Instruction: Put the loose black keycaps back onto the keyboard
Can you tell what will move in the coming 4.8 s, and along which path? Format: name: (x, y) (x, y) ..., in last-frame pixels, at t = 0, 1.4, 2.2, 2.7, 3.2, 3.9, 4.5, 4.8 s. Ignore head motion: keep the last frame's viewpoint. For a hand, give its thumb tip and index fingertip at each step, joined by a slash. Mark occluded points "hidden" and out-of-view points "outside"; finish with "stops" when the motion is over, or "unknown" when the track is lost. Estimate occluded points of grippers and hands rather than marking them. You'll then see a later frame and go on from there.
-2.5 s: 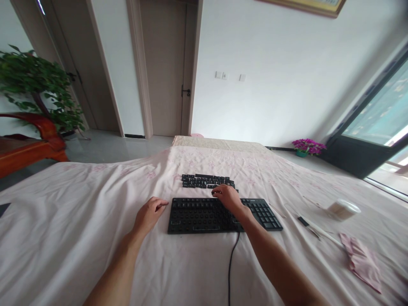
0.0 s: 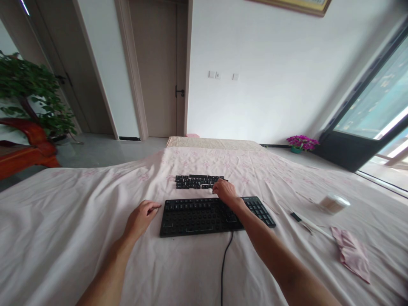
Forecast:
black keycap: (214, 189) (217, 205) (214, 205) (214, 204) (215, 205) hidden hidden hidden
right hand: (216, 191)/(214, 191) (220, 205)/(216, 201) (215, 205)/(213, 206) (216, 206)/(215, 209) (219, 212)/(213, 209) (223, 188)/(221, 189) stops

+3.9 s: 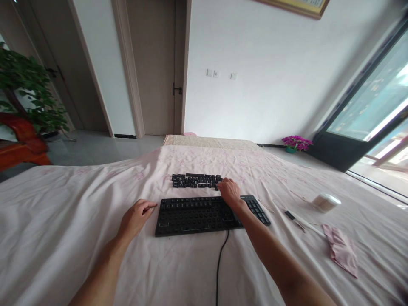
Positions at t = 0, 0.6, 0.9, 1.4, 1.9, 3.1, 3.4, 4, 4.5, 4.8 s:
black keycap: (217, 188) (217, 188) (217, 188) (213, 191) (214, 190) (215, 203) (216, 203) hidden hidden hidden
left hand: (152, 208)/(156, 206) (152, 208)/(156, 206) (152, 208)/(156, 206) (152, 208)/(156, 206) (152, 208)/(156, 206) (152, 208)/(156, 206) (153, 208)/(156, 206) (152, 208)/(157, 206) (153, 207)/(157, 203) (167, 208)/(167, 197)
right hand: (220, 186)/(217, 187) (217, 188)/(217, 189) (218, 187)/(217, 188) (215, 192)/(213, 192) (215, 191)/(213, 191) (219, 209)/(214, 205) (219, 209)/(215, 208) (220, 211)/(213, 204) (219, 208)/(213, 200) (217, 206)/(211, 199)

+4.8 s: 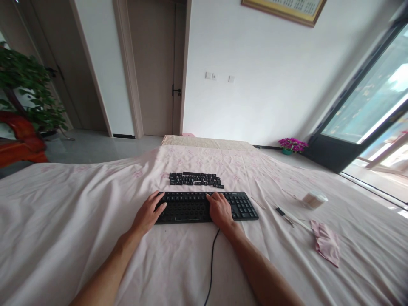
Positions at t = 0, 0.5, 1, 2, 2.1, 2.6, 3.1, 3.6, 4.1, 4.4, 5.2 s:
left hand: (164, 203)/(164, 193) (168, 208)/(169, 193) (180, 207)/(178, 191) (169, 196)/(172, 190) (168, 195)/(170, 189) (161, 193)/(168, 189) stops
right hand: (211, 201)/(206, 195) (212, 201)/(206, 195) (212, 201)/(206, 195) (213, 199)/(207, 193) (216, 194)/(210, 189) (217, 185)/(215, 184) stops

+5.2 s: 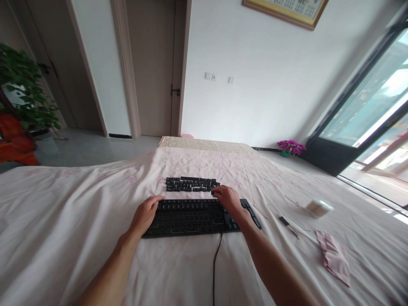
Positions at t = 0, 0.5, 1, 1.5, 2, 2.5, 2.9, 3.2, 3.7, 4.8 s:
black keycap: (213, 193) (212, 206) (212, 205) (211, 206) hidden hidden hidden hidden hidden hidden
right hand: (215, 194)/(213, 192) (213, 207)/(211, 206) (212, 207)/(211, 208) (214, 212)/(210, 210) (228, 196)/(223, 193) (222, 193)/(222, 192) (222, 193)/(222, 193) (224, 193)/(223, 193) (223, 195)/(223, 194) (221, 201)/(218, 197)

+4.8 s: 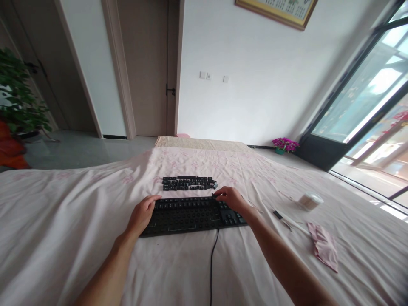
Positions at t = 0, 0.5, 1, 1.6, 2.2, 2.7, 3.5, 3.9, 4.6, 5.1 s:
left hand: (154, 202)/(161, 196) (154, 201)/(162, 196) (154, 202)/(162, 196) (154, 202)/(162, 196) (154, 202)/(161, 197) (153, 202)/(161, 196) (154, 202)/(161, 196) (154, 202)/(161, 197) (160, 207)/(164, 198) (169, 205)/(171, 197)
right hand: (217, 198)/(214, 195) (217, 203)/(215, 204) (216, 204)/(216, 207) (218, 206)/(214, 205) (216, 204)/(215, 206) (217, 205)/(215, 206) (217, 207)/(214, 206) (219, 208)/(214, 205) (231, 206)/(225, 198) (245, 204)/(246, 198)

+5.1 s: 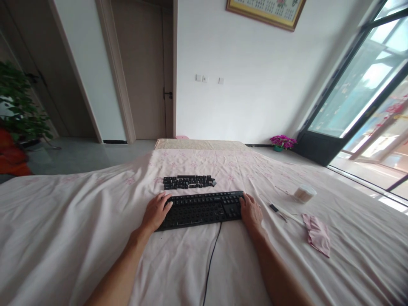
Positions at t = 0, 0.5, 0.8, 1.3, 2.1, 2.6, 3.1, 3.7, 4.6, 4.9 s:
black keycap: hidden (165, 188) (165, 188) (165, 188) (165, 188) (165, 188) (165, 188) (164, 189) (157, 202) (159, 204)
left hand: (170, 202)/(172, 195) (158, 211)/(159, 198) (158, 212)/(161, 200) (161, 218)/(164, 202) (145, 206)/(151, 200) (146, 207)/(154, 202) (146, 207)/(154, 202) (145, 206)/(153, 202) (155, 205)/(156, 204) (155, 206)/(156, 205)
right hand: (242, 199)/(243, 193) (243, 200)/(243, 194) (242, 201)/(241, 195) (242, 200)/(241, 195) (217, 197)/(213, 191) (169, 185)/(167, 185) (167, 186)/(167, 187) (165, 189)/(165, 190) (159, 205)/(157, 200) (160, 205)/(160, 202)

